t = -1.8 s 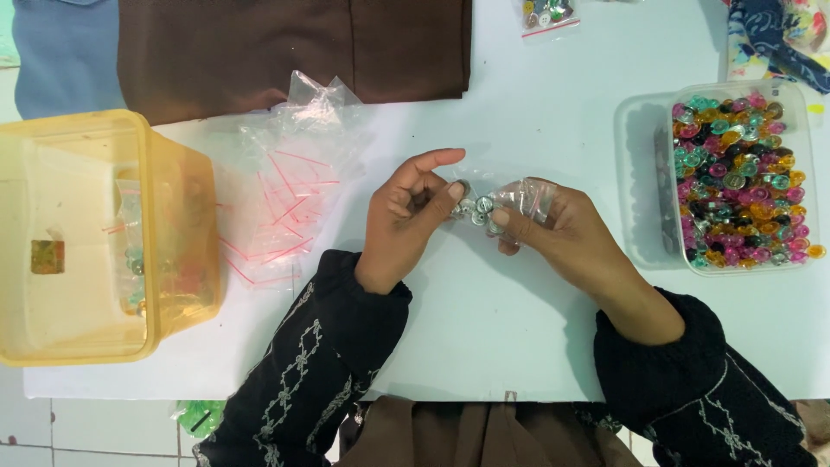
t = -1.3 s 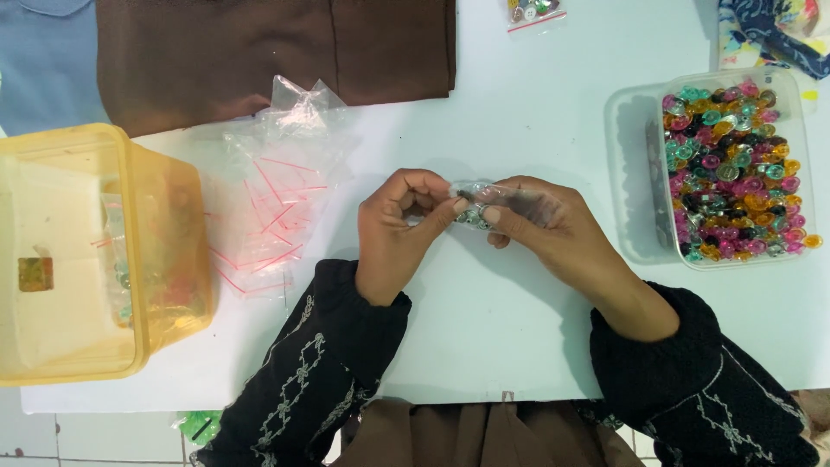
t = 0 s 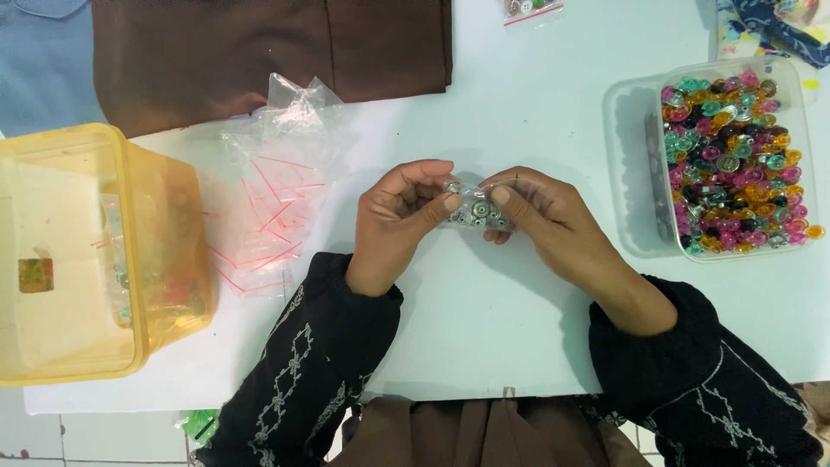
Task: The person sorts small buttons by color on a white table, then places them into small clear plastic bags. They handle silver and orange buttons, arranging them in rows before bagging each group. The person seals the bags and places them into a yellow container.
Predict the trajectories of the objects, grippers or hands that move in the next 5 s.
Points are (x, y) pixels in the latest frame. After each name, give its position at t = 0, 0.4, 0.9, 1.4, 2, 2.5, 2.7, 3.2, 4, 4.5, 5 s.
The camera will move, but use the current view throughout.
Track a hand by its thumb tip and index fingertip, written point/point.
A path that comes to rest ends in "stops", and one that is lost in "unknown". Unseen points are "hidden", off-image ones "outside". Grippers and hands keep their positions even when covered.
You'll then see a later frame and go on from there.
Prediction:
left hand: (461, 199)/(452, 166) (454, 193)/(453, 178) (449, 191)/(444, 162) (469, 209)/(462, 164) (466, 193)/(469, 195) (476, 216)/(476, 182) (494, 254)/(496, 199) (487, 240)/(479, 173) (496, 253)/(490, 176) (472, 214)/(480, 195) (455, 197)/(458, 211)
right hand: (500, 190)/(477, 194) (502, 185)/(477, 195) (509, 179)/(484, 182) (497, 203)/(500, 152) (497, 193)/(489, 191) (505, 181)/(500, 187) (522, 165)/(512, 161) (501, 185)/(502, 142) (485, 206)/(490, 148) (505, 183)/(488, 177) (495, 191)/(480, 202)

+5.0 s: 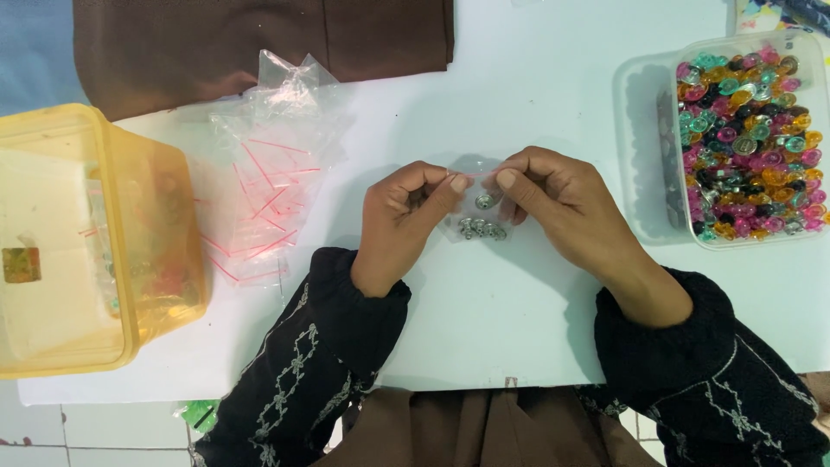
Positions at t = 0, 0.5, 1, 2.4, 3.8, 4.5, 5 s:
small clear bag of silver buttons: (477, 205) (475, 206) (474, 194) (100, 294) hidden hidden hidden
left hand: (460, 182)/(462, 196) (454, 177)/(465, 179) (468, 199)/(466, 164) (96, 293)/(113, 263) (734, 157)/(748, 155) (703, 151)/(748, 142) (771, 125)/(815, 117)
right hand: (502, 175)/(485, 187) (501, 172)/(479, 184) (491, 182)/(482, 180) (79, 308)/(50, 276) (818, 144)/(815, 120) (780, 159)/(773, 147) outside/(828, 137)

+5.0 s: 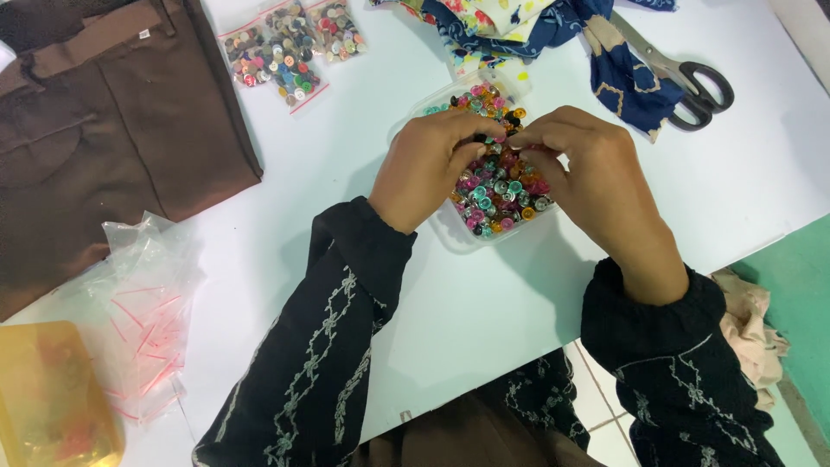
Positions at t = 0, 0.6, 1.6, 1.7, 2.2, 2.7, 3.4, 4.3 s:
left hand: (482, 146)/(503, 131) (483, 152)/(501, 144) (485, 148)/(504, 127) (479, 143)/(503, 123) (483, 138)/(500, 109) (477, 148)/(497, 137) (487, 150)/(502, 138) (347, 242)/(355, 229)
right hand: (523, 151)/(512, 144) (525, 162)/(513, 158) (519, 171)/(500, 155) (526, 166)/(505, 154) (523, 158)/(502, 144) (526, 160)/(516, 148) (523, 174)/(511, 168) (375, 259)/(371, 258)

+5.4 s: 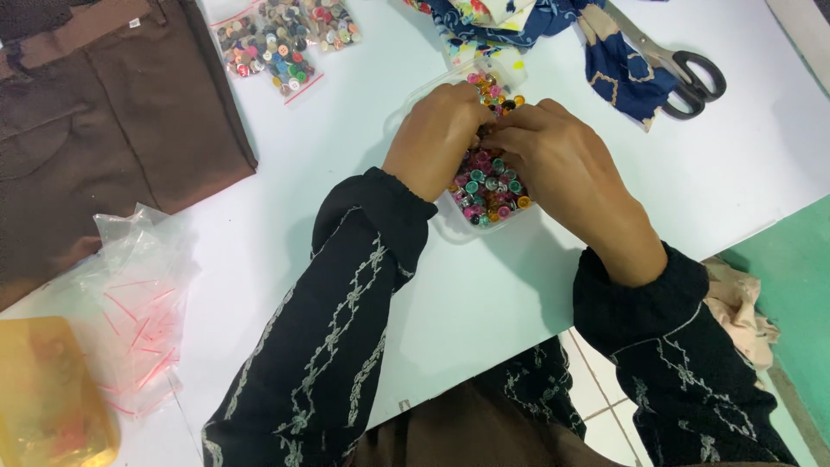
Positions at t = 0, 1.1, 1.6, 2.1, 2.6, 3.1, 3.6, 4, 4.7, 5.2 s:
bunch of orange buttons: hidden hidden hidden (364, 246) (351, 236) (348, 230) stops
left hand: (467, 129)/(471, 151) (484, 159)/(491, 162) (444, 157)/(455, 140) (332, 236)/(339, 216) (352, 257)/(342, 206) (465, 206)/(488, 199) (472, 174)/(485, 193) (488, 187)/(503, 170) (499, 165)/(497, 174) (492, 176)/(505, 169)
right hand: (506, 152)/(484, 143) (519, 168)/(507, 158) (476, 168)/(460, 157) (365, 238)/(354, 235) (369, 232)/(359, 226) (549, 166)/(531, 157) (542, 161)/(516, 146) (533, 161)/(519, 152) (528, 164)/(519, 151) (531, 157)/(515, 149)

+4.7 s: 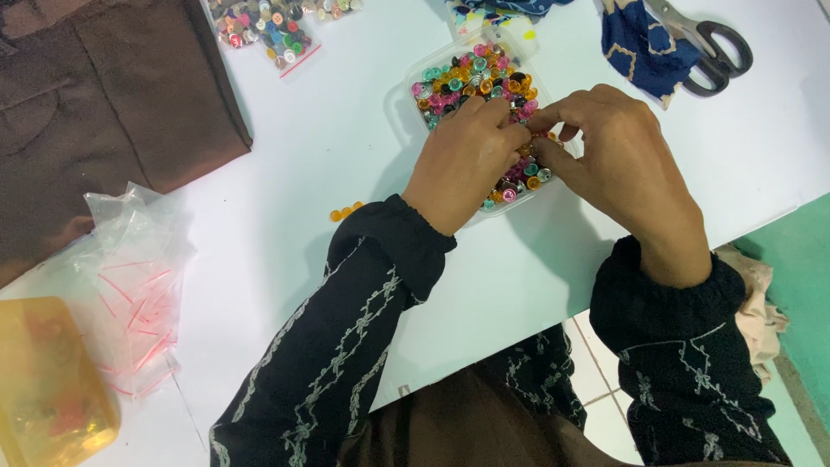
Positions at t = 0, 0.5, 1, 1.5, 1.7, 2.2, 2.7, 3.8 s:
bunch of orange buttons: (348, 211) (348, 211) (348, 211) (348, 211) (348, 211) (348, 211) (335, 225) (314, 227)
left hand: (509, 144)/(506, 154) (501, 156)/(514, 148) (487, 163)/(500, 152) (494, 162)/(497, 148) (407, 166)/(410, 149) (338, 239)/(317, 199) (353, 237)/(333, 199) (329, 236)/(317, 205)
right hand: (540, 143)/(530, 129) (544, 135)/(526, 126) (513, 167)/(515, 156) (512, 152)/(510, 145) (453, 183)/(446, 178) (369, 232)/(357, 195) (346, 227)/(335, 211) (341, 221)/(334, 220)

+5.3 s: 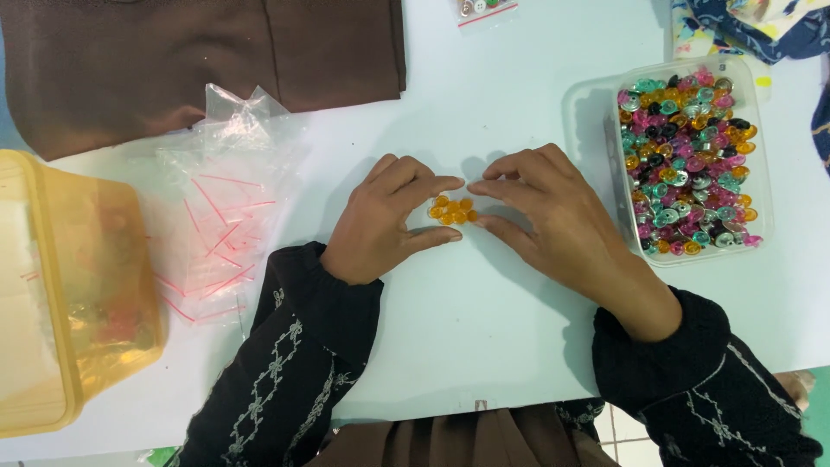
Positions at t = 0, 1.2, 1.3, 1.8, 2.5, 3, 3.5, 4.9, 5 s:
bunch of orange buttons: (453, 210) (447, 206) (449, 207) (474, 198) (468, 199) (469, 200) (477, 199) stops
left hand: (454, 231)/(460, 182) (450, 225)/(457, 182) (452, 224)/(458, 183) (456, 215)/(457, 180) (451, 211)/(457, 179) (455, 209)/(455, 176) (491, 234)/(495, 220) (556, 227)/(553, 155) (512, 230)/(504, 153)
right hand: (480, 211)/(478, 193) (465, 206)/(463, 199) (458, 208)/(456, 199) (513, 208)/(498, 161) (504, 197)/(483, 179) (498, 193)/(485, 178) (477, 234)/(473, 238) (582, 166)/(585, 146) (529, 202)/(529, 173)

